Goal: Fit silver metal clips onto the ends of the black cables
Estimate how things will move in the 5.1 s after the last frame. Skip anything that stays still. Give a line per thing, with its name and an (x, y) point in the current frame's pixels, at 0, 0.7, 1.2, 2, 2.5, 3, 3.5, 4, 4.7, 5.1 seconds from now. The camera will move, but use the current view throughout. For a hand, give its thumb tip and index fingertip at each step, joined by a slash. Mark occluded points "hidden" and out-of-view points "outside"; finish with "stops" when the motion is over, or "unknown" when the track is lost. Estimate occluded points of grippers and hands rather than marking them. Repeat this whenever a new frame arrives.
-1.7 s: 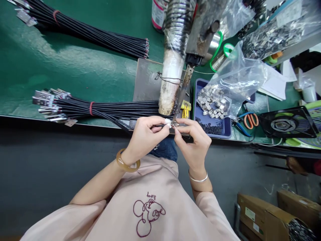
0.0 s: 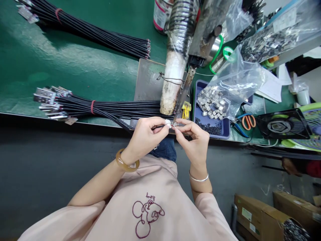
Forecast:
silver metal connector clip: hidden hidden hidden hidden (192, 128) (176, 131) (174, 127) (174, 125) (174, 129) (173, 129)
left hand: (170, 126)/(173, 128) (169, 125)/(173, 128) (169, 127)/(173, 132) (168, 125)/(174, 127) (166, 129)/(163, 136) (169, 132)/(167, 136) (168, 129)/(168, 135) (169, 126)/(172, 130) (169, 133)/(173, 136) (169, 131)/(171, 132)
right hand: (175, 130)/(176, 132) (176, 128)/(175, 131) (178, 131)/(178, 135) (177, 130)/(176, 133) (197, 130)/(199, 133) (181, 134)/(179, 135) (177, 132)/(175, 133) (176, 130)/(173, 131) (179, 131)/(177, 132) (175, 132)/(175, 135)

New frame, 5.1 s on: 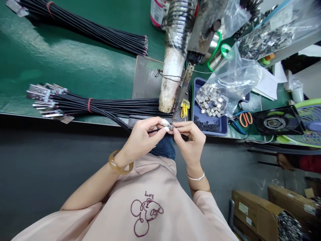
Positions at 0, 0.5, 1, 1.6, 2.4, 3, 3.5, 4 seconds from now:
silver metal connector clip: (172, 127) (173, 122) (172, 124) (171, 126) (167, 133) (172, 144) (173, 127) (173, 123)
small black plastic insert: hidden hidden hidden hidden hidden hidden (202, 121) (209, 117)
left hand: (168, 128)/(170, 130) (168, 124)/(170, 125) (167, 124)/(169, 126) (167, 128)/(167, 129) (163, 135)/(162, 138) (164, 142)/(160, 147) (169, 133)/(167, 137) (169, 128)/(167, 129)
right hand: (174, 129)/(174, 133) (174, 126)/(173, 129) (173, 128)/(172, 132) (173, 131)/(172, 134) (166, 135)/(167, 135) (203, 121)/(202, 121) (202, 123)/(202, 124) (210, 118)/(209, 120)

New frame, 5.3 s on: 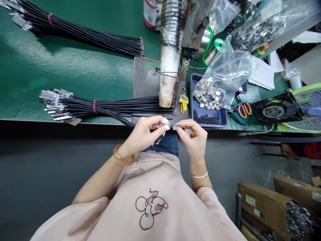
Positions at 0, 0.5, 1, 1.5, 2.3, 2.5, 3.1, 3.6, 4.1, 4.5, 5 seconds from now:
silver metal connector clip: (173, 127) (175, 123) (174, 119) (174, 120) hidden hidden hidden hidden hidden hidden hidden
silver metal connector clip: hidden hidden hidden hidden hidden (203, 108) (195, 117) (173, 122) (175, 121) (174, 116) (175, 115)
left hand: (169, 127)/(168, 132) (171, 123)/(169, 125) (171, 118)/(170, 122) (171, 120)/(170, 124) (164, 116)/(165, 122) (168, 125)/(168, 128) (171, 121)/(171, 125) (171, 125)/(168, 131) (170, 123)/(169, 126) (171, 118)/(171, 122) (170, 118)/(170, 123)
right hand: (177, 127)/(176, 126) (184, 126)/(183, 124) (177, 120)/(177, 123) (177, 123)/(176, 126) (202, 108)/(202, 110) (203, 111)/(203, 113) (197, 116)/(200, 120) (174, 125)/(173, 126) (179, 127)/(179, 127) (176, 124)/(176, 127) (176, 124)/(175, 128)

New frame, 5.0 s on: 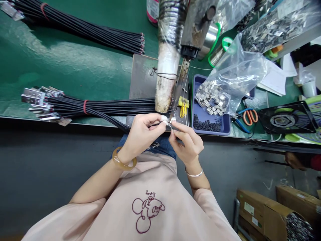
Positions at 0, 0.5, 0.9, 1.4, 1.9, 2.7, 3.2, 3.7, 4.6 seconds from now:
silver metal connector clip: (172, 120) (171, 121) (172, 122) (173, 125) (172, 122) (170, 126) (169, 123) (170, 125) (170, 140)
left hand: (166, 124)/(166, 129) (167, 125)/(166, 130) (167, 125)/(166, 131) (166, 126)/(167, 132) (165, 124)/(168, 126) (166, 126)/(166, 127) (165, 125)/(166, 127) (164, 126)/(165, 129) (163, 136)/(160, 143)
right hand: (173, 130)/(171, 136) (173, 130)/(171, 136) (173, 132)/(172, 138) (175, 128)/(173, 132) (175, 127)/(173, 131) (173, 131)/(171, 134) (173, 128)/(170, 130) (171, 131)/(170, 135) (204, 123)/(200, 126)

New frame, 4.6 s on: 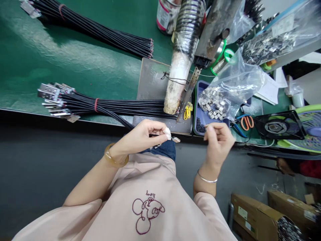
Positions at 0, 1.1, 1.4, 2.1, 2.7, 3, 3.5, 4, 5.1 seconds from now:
silver metal connector clip: (176, 140) (175, 128) (175, 129) (175, 128) (178, 128) (178, 127) (177, 125) (178, 128) hidden
left hand: (170, 137)/(166, 142) (171, 130)/(169, 133) (171, 132)/(168, 134) (172, 133)/(167, 134) (173, 129)/(172, 131) (173, 127)/(171, 131) (172, 126)/(173, 129) (173, 128)/(172, 133) (165, 128)/(168, 131)
right hand: (208, 126)/(204, 128) (179, 127)/(174, 131) (179, 127)/(175, 133) (176, 127)/(176, 134) (200, 133)/(197, 127) (187, 131)/(187, 131) (180, 125)/(180, 127) (184, 129)/(183, 131) (209, 119)/(210, 122)

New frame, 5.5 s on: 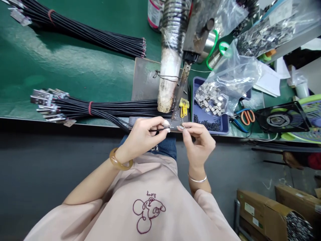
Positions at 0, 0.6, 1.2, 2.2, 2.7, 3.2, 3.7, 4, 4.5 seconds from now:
silver metal connector clip: (181, 127) (171, 126) (174, 126) (173, 120) (174, 123) (173, 121) (173, 124) (171, 126) (172, 122)
left hand: (167, 129)/(168, 130) (169, 129)/(165, 137) (167, 129)/(164, 133) (168, 123)/(167, 129) (167, 126)/(169, 130) (167, 123)/(170, 126) (168, 125)/(167, 128) (167, 126)/(169, 126) (166, 123)/(170, 124)
right hand: (184, 131)/(184, 133) (173, 131)/(170, 132) (181, 130)/(182, 130) (173, 131)/(173, 135) (176, 128)/(174, 130) (176, 128)/(173, 131) (176, 130)/(174, 132) (173, 129)/(174, 132) (174, 126)/(173, 129)

